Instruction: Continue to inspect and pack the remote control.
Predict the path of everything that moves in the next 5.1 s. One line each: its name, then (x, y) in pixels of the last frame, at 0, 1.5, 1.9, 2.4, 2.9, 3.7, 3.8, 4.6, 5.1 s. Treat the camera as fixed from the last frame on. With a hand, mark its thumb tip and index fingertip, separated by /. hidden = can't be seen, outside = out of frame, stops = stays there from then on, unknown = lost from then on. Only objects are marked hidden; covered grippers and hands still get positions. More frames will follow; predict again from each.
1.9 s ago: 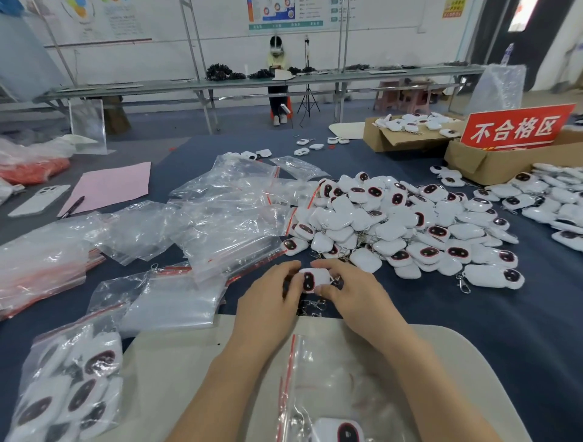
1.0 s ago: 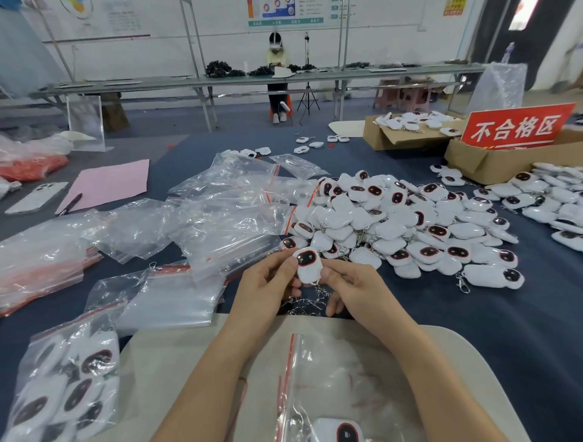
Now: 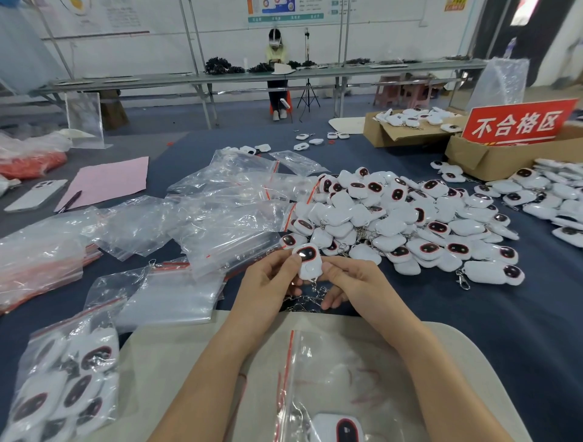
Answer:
white remote key fob with dark red button panel: (309, 262) (317, 266) (317, 264) (310, 261) (447, 95) hidden hidden hidden hidden
white remote key fob with dark red button panel: hidden hidden hidden hidden hidden (337, 245) (337, 245) (313, 250) (313, 257)
left hand: (297, 254)/(309, 256) (325, 282)/(322, 251) (322, 268)/(325, 261) (311, 269)/(307, 235) (298, 270)/(309, 256) (290, 268)/(292, 249) (291, 268)/(290, 249) (314, 251)/(324, 239) (304, 249)/(319, 248)
right hand: (320, 262)/(304, 265) (349, 241)/(331, 241) (355, 240)/(342, 235) (311, 263)/(307, 277) (413, 101)/(407, 121) (322, 265)/(315, 250) (325, 267)/(319, 250) (322, 256)/(317, 238) (326, 261)/(311, 251)

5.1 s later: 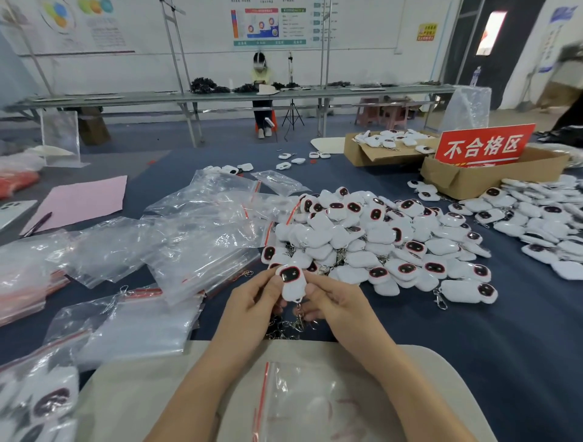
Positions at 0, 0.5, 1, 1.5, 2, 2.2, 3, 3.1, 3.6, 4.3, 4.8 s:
white remote key fob with dark red button panel: (291, 282) (293, 289) (298, 290) (300, 291) (300, 289) (297, 290) (302, 282) (301, 280) (298, 284) (284, 293) (295, 285)
left hand: (282, 274)/(298, 272) (287, 281)/(299, 283) (288, 282)/(304, 280) (287, 289)/(307, 280) (297, 298)/(307, 272) (302, 298)/(309, 269) (302, 296)/(302, 282) (297, 294)/(298, 279) (293, 294)/(296, 284) (300, 300)/(286, 294) (294, 286)/(302, 271)
right hand: (305, 285)/(288, 276) (300, 285)/(289, 284) (303, 284)/(299, 278) (307, 286)/(301, 284) (307, 285)/(302, 283) (305, 287)/(299, 285) (313, 279)/(306, 275) (311, 283)/(305, 272) (306, 292)/(303, 269) (294, 301)/(293, 271) (302, 291)/(296, 276)

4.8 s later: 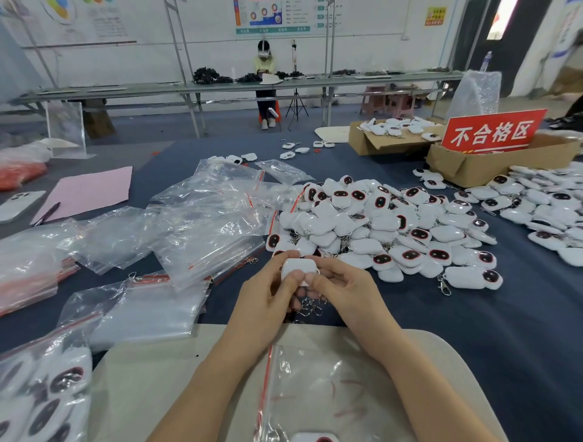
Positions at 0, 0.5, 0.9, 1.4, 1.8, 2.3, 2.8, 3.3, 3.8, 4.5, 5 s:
white remote key fob with dark red button panel: (299, 271) (301, 273) (305, 274) (306, 276) (303, 278) (302, 276) (313, 270) (304, 268) (298, 266) (304, 272) (297, 265)
left hand: (298, 271)/(306, 256) (290, 269)/(308, 259) (301, 270)/(295, 265) (294, 272)/(294, 275) (300, 271)/(298, 276) (289, 264)/(294, 273) (307, 278)/(314, 265) (298, 270)/(307, 265) (299, 270)/(296, 251) (296, 273)/(299, 258) (286, 261)/(290, 252)
right hand: (306, 276)/(300, 261) (309, 276)/(305, 266) (313, 270)/(308, 264) (314, 271)/(311, 266) (309, 273)/(307, 269) (312, 268)/(306, 262) (319, 256)/(311, 257) (318, 267)/(311, 264) (306, 278)/(305, 260) (312, 272)/(311, 263) (306, 267)/(310, 247)

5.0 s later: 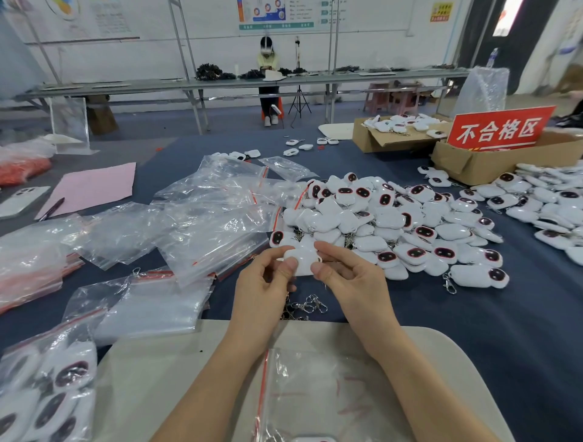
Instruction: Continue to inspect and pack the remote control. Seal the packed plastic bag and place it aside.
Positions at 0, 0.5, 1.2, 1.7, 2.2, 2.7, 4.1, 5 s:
white remote key fob with dark red button panel: (302, 262) (299, 260) (304, 261) (309, 260) (304, 261) (267, 249) (306, 393) (306, 393)
clear zip bag with red seal and red marking: (320, 402) (320, 402) (320, 402) (320, 402) (320, 402) (320, 402) (322, 427) (312, 403)
left hand: (291, 257)/(295, 249) (286, 257)/(291, 249) (292, 255)/(295, 245) (295, 259)/(300, 250) (291, 269)/(295, 246) (257, 252)/(272, 257) (252, 375)/(268, 367) (292, 255)/(272, 253)
right hand: (311, 264)/(316, 243) (311, 267)/(315, 241) (314, 264)/(316, 249) (315, 270)/(314, 258) (315, 274)/(311, 264) (308, 281)/(296, 276) (267, 337)/(252, 321) (336, 271)/(319, 260)

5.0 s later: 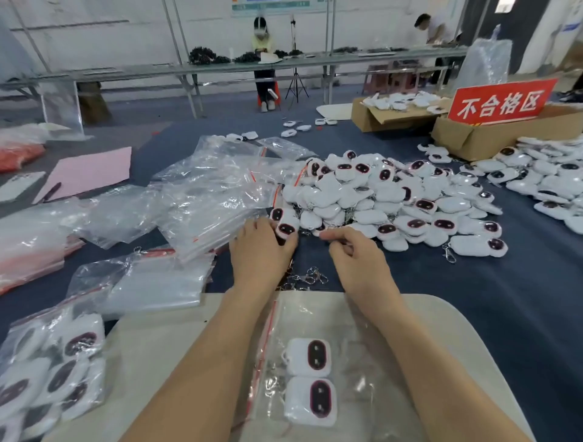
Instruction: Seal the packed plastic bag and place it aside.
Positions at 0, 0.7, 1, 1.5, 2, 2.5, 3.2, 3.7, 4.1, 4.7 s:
white remote key fob with dark red button panel: (287, 227) (300, 245) (302, 248) (300, 252) (301, 252) (304, 250) (304, 247) (304, 248) (294, 245) (294, 251)
left hand: (293, 231)/(273, 229) (293, 238)/(302, 238) (292, 240)/(305, 236) (294, 243)/(305, 243) (293, 243)/(305, 242) (295, 240)/(312, 234) (307, 256)/(318, 237) (305, 255)/(312, 234) (296, 255)/(290, 244) (295, 261)/(287, 251)
right hand: (337, 244)/(320, 233) (306, 247)/(301, 239) (309, 243)/(301, 241) (309, 243)/(301, 241) (309, 244)/(300, 243) (312, 243)/(306, 245) (312, 241)/(307, 247) (313, 241)/(306, 245) (300, 256)/(300, 231) (301, 255)/(302, 229)

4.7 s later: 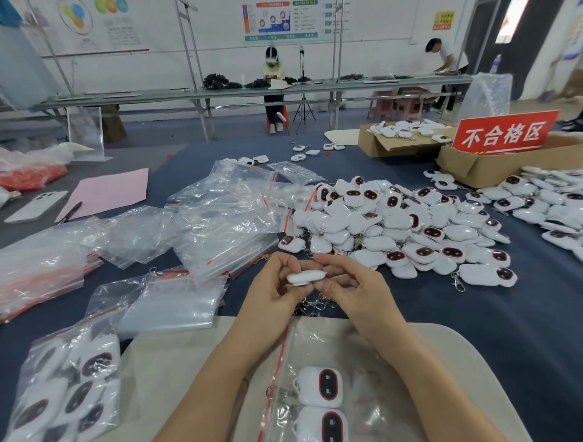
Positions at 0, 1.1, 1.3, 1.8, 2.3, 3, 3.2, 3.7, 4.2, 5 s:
white remote key fob with dark red button panel: (306, 277) (314, 271) (315, 271) (319, 266) (316, 271) (316, 275) (311, 268) (311, 265) (310, 268) (306, 279)
left hand: (306, 287)/(299, 277) (313, 278)/(314, 273) (321, 276)/(319, 270) (321, 276)/(313, 257) (318, 276)/(316, 257) (314, 275)/(318, 272) (313, 277)/(312, 268) (311, 277)/(304, 252) (307, 284)/(308, 255) (312, 286)/(316, 279)
right hand: (312, 281)/(313, 256) (323, 275)/(321, 274) (329, 270)/(327, 268) (327, 274)/(325, 253) (323, 271)/(323, 257) (328, 271)/(327, 268) (327, 269)/(322, 262) (325, 276)/(326, 253) (323, 279)/(326, 252) (316, 283)/(320, 257)

